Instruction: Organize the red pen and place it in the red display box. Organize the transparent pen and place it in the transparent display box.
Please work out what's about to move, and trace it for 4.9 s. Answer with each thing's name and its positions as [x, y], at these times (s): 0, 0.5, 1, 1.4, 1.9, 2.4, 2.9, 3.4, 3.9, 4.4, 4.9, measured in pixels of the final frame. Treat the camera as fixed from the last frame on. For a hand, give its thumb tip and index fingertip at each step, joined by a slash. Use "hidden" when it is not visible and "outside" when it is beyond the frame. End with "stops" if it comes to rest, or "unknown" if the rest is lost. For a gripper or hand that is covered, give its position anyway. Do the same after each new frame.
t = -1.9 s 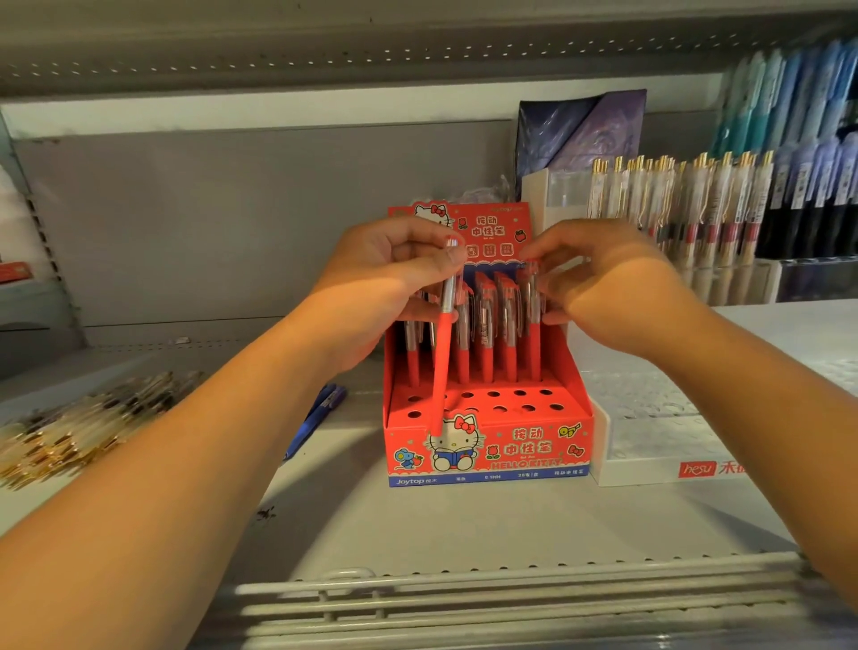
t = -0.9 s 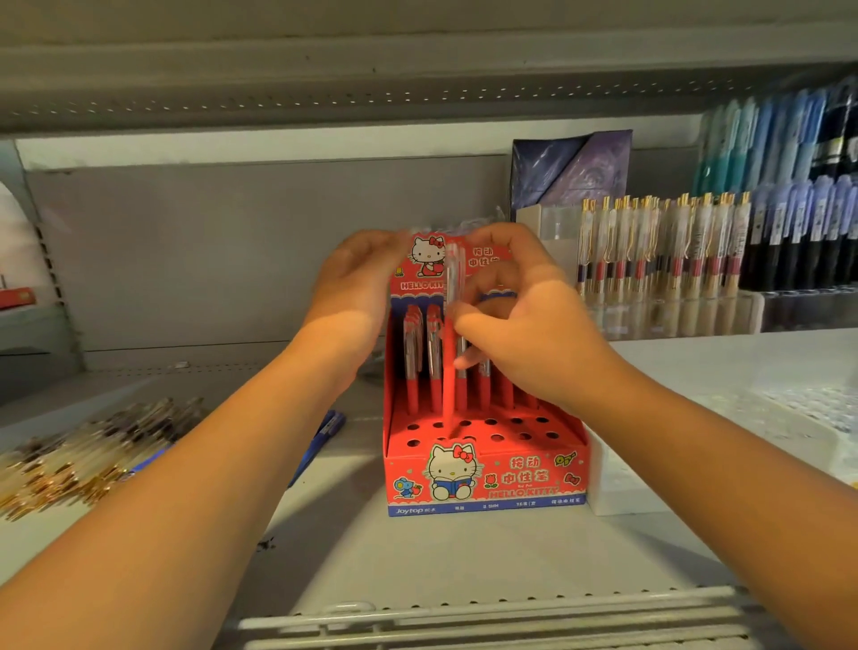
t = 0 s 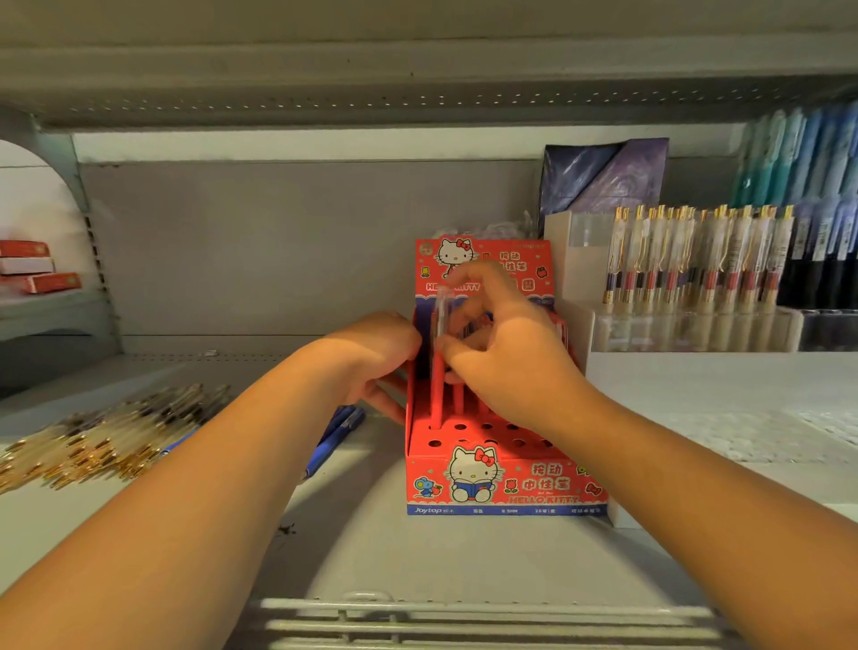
red pen with clear top: [438, 357] [433, 379] stops
bunch of transparent gold-tipped pens: [60, 446] [60, 446] [60, 446] [60, 446] [60, 446] [68, 448] [48, 455] [51, 453] [57, 454] [68, 426] [11, 338]
transparent gold-tipped pen: hidden hidden hidden hidden hidden hidden hidden hidden hidden [83, 337] [99, 322]
left hand: [407, 354]/[436, 362] [406, 354]/[433, 357] [373, 350]/[384, 339] [120, 371]/[144, 359] [58, 405]/[31, 421] [99, 438]/[72, 437] [80, 434]/[44, 435] [83, 438]/[45, 443] [79, 440]/[67, 448] [26, 440]/[53, 440] [15, 350]/[53, 333]
right hand: [442, 337]/[439, 287] [434, 375]/[426, 323] [423, 328]/[422, 288] [180, 393]/[198, 357] [77, 405]/[127, 396] [114, 406]/[120, 410] [121, 411]/[136, 404] [139, 410]/[129, 396] [122, 390]/[146, 379] [92, 358]/[97, 355] [80, 344]/[100, 325]

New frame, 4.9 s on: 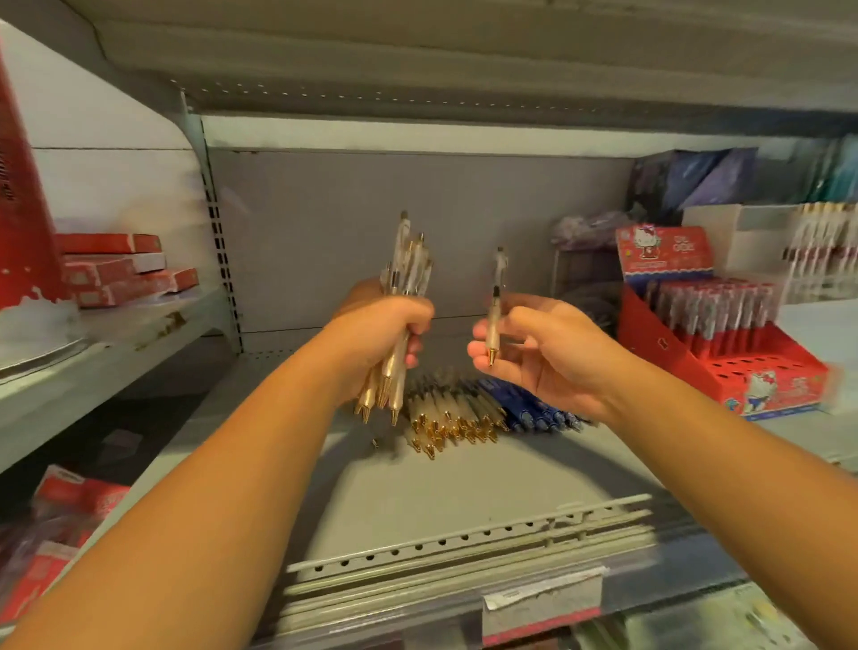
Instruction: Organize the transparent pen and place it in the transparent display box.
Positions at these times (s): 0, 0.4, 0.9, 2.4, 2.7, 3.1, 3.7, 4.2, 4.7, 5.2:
bunch of transparent gold-tipped pens: [398, 326] [668, 330] outside [849, 301] [843, 300] [852, 308] outside [846, 317] [847, 318] outside
transparent gold-tipped pen: [496, 304] [796, 281] outside [847, 287] [830, 304] [807, 323] [839, 324] outside stops
transparent gold-tipped pen: hidden hidden hidden hidden hidden hidden outside outside [841, 317] [840, 326]
left hand: [426, 335]/[428, 319] [705, 344]/[706, 287] outside [848, 295]/[840, 278] [850, 283]/[834, 270] outside/[846, 277] outside/[856, 286] [849, 295]/[843, 282] [855, 296]/[845, 281] outside
right hand: [487, 324]/[478, 308] [777, 279]/[763, 303] outside [820, 292]/[851, 232] [811, 298]/[829, 258] [805, 300]/[804, 284] outside outside [826, 303]/[844, 286] outside

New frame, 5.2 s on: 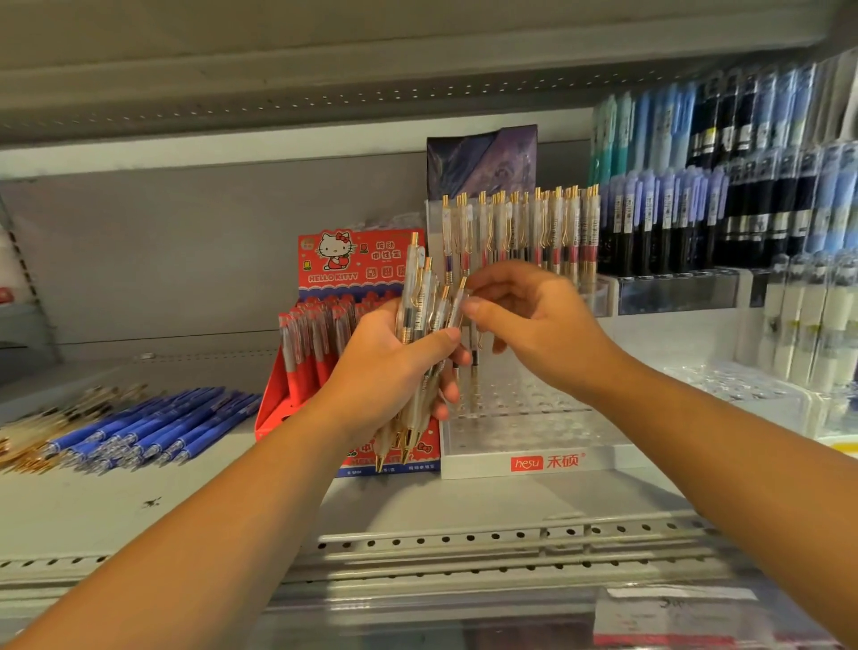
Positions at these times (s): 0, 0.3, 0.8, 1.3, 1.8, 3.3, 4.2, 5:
transparent gold-tipped pen: [444, 342] [449, 346] [511, 304] [505, 313] [490, 350] [488, 358] stops
transparent gold-tipped pen: hidden hidden hidden hidden hidden [534, 292] [507, 349] [505, 358]
left hand: [456, 327]/[460, 307] [464, 326]/[465, 309] [441, 318]/[439, 307] [439, 319]/[432, 294] [443, 319]/[438, 291] [447, 316]/[444, 309] [442, 297]/[453, 308] [460, 314]/[463, 301]
right hand: [464, 303]/[461, 287] [469, 315]/[470, 295] [534, 266]/[534, 244] [526, 275]/[521, 248] [495, 314]/[488, 299] [565, 262]/[574, 230] [510, 311]/[504, 295] [466, 296]/[464, 281]

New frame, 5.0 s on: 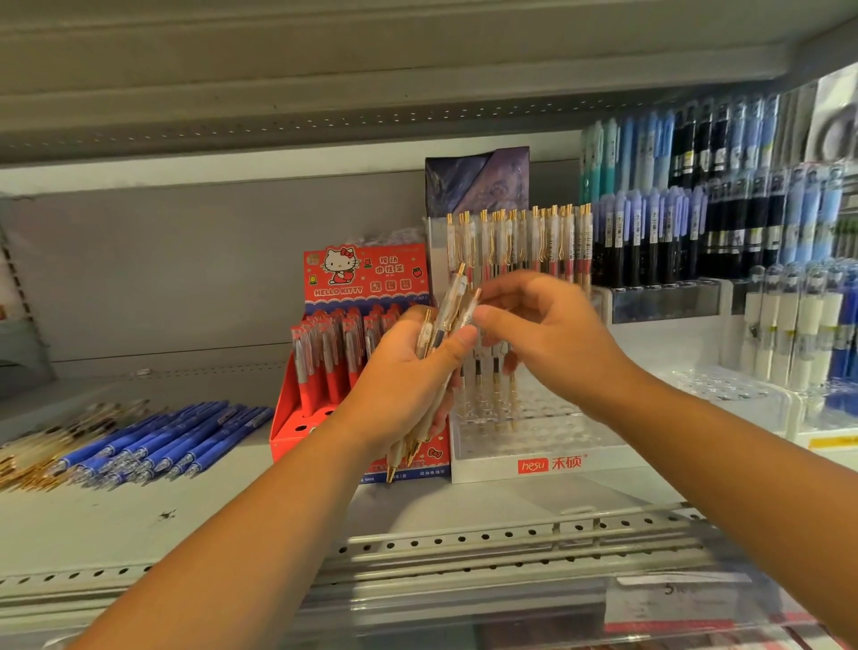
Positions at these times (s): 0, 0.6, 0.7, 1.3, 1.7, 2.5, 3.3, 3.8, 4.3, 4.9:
transparent gold-tipped pen: [449, 354] [471, 346] [495, 332] [543, 324] [527, 352] [531, 365] stops
transparent gold-tipped pen: hidden hidden hidden hidden hidden hidden [474, 356] [554, 316] [556, 333] [545, 357]
left hand: [472, 324]/[471, 312] [453, 320]/[461, 315] [450, 322]/[457, 316] [438, 333]/[453, 332] [443, 328]/[448, 308] [458, 334]/[464, 322] [447, 315]/[454, 315] [444, 314]/[445, 322] [453, 319]/[458, 319] [460, 328]/[460, 341]
right hand: [474, 307]/[472, 294] [494, 301]/[495, 286] [517, 286]/[522, 269] [547, 280]/[550, 260] [516, 314]/[520, 297] [531, 293]/[526, 274] [501, 313]/[495, 307] [578, 270]/[573, 258] [567, 288]/[560, 273] [550, 322]/[542, 303]

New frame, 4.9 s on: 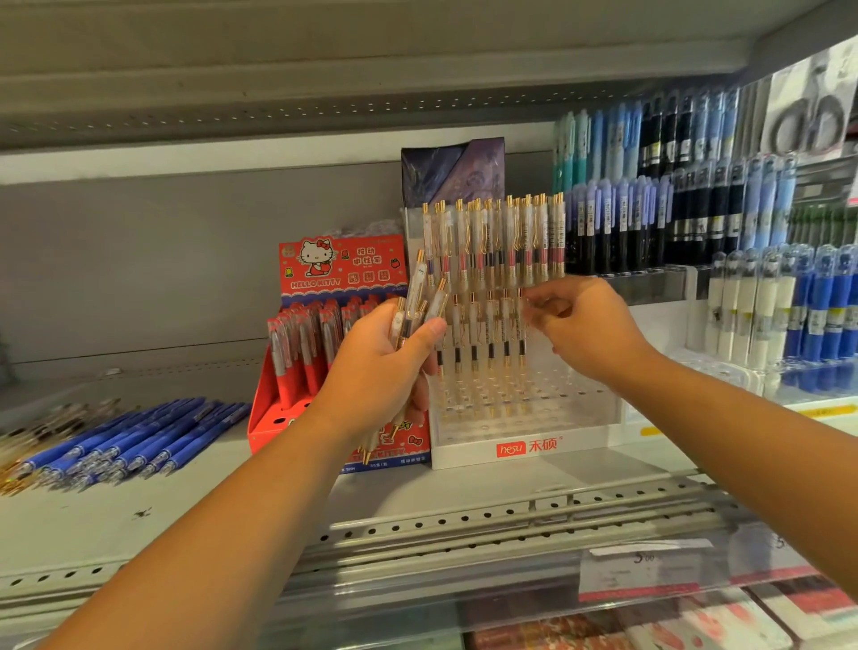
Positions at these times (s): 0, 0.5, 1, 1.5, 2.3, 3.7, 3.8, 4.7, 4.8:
bunch of transparent gold-tipped pens: [404, 350] [411, 356] [405, 358] [407, 361] [409, 368] [410, 362] stops
transparent gold-tipped pen: hidden [429, 348] [453, 343] [552, 292] [539, 337] hidden hidden [540, 345] [540, 345]
transparent gold-tipped pen: hidden hidden hidden hidden hidden [425, 373] [437, 361] [571, 310] [565, 317]
left hand: [436, 316]/[437, 329] [444, 323]/[445, 329] [441, 320]/[442, 337] [442, 321]/[433, 351] [449, 337]/[448, 347] [445, 320]/[471, 333] [445, 320]/[469, 334] [428, 341]/[448, 336] [429, 334]/[455, 325]
right hand: [526, 309]/[518, 291] [455, 303]/[449, 298] [484, 305]/[480, 304] [576, 256]/[577, 239] [543, 298]/[540, 289] [450, 324]/[441, 317] [465, 310]/[458, 303] [576, 266]/[586, 255] [565, 273]/[578, 262]

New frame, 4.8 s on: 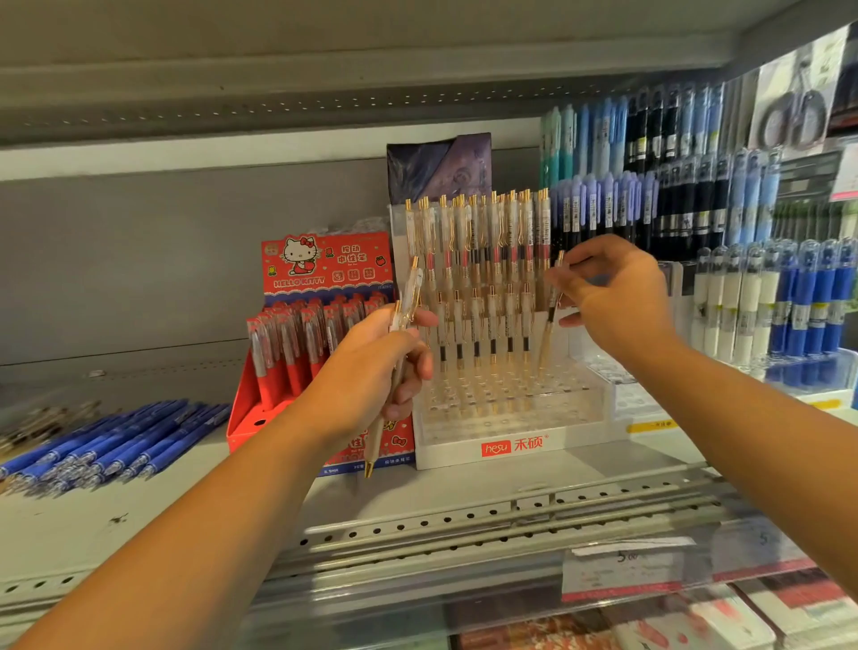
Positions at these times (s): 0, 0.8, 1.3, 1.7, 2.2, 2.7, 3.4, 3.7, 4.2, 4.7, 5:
transparent gold-tipped pen: [551, 314] [541, 340] [541, 340] [541, 341] [541, 341] [541, 341] [541, 341] hidden hidden hidden hidden
transparent gold-tipped pen: hidden hidden [435, 321] [441, 323] [527, 291] [564, 296] [557, 337] stops
transparent gold-tipped pen: hidden hidden [392, 372] [393, 364] [396, 362] [401, 362] [403, 363] [405, 362] [424, 342] [433, 299] [430, 329]
left hand: [412, 333]/[438, 323] [411, 319]/[420, 317] [430, 329]/[443, 318] [426, 320]/[443, 316] [414, 306]/[429, 297] [418, 304]/[429, 282] [424, 313]/[423, 283] [426, 310]/[416, 289] [436, 324]/[408, 283] [447, 439]/[416, 369] [440, 435]/[410, 370]
right hand: [550, 270]/[563, 259] [542, 284]/[540, 281] [437, 310]/[435, 299] [456, 304]/[446, 293] [540, 269]/[551, 230] [570, 272]/[573, 238] [560, 304]/[560, 284] [468, 317]/[479, 303] [425, 348]/[423, 297] [426, 307]/[437, 229] [421, 330]/[428, 262]

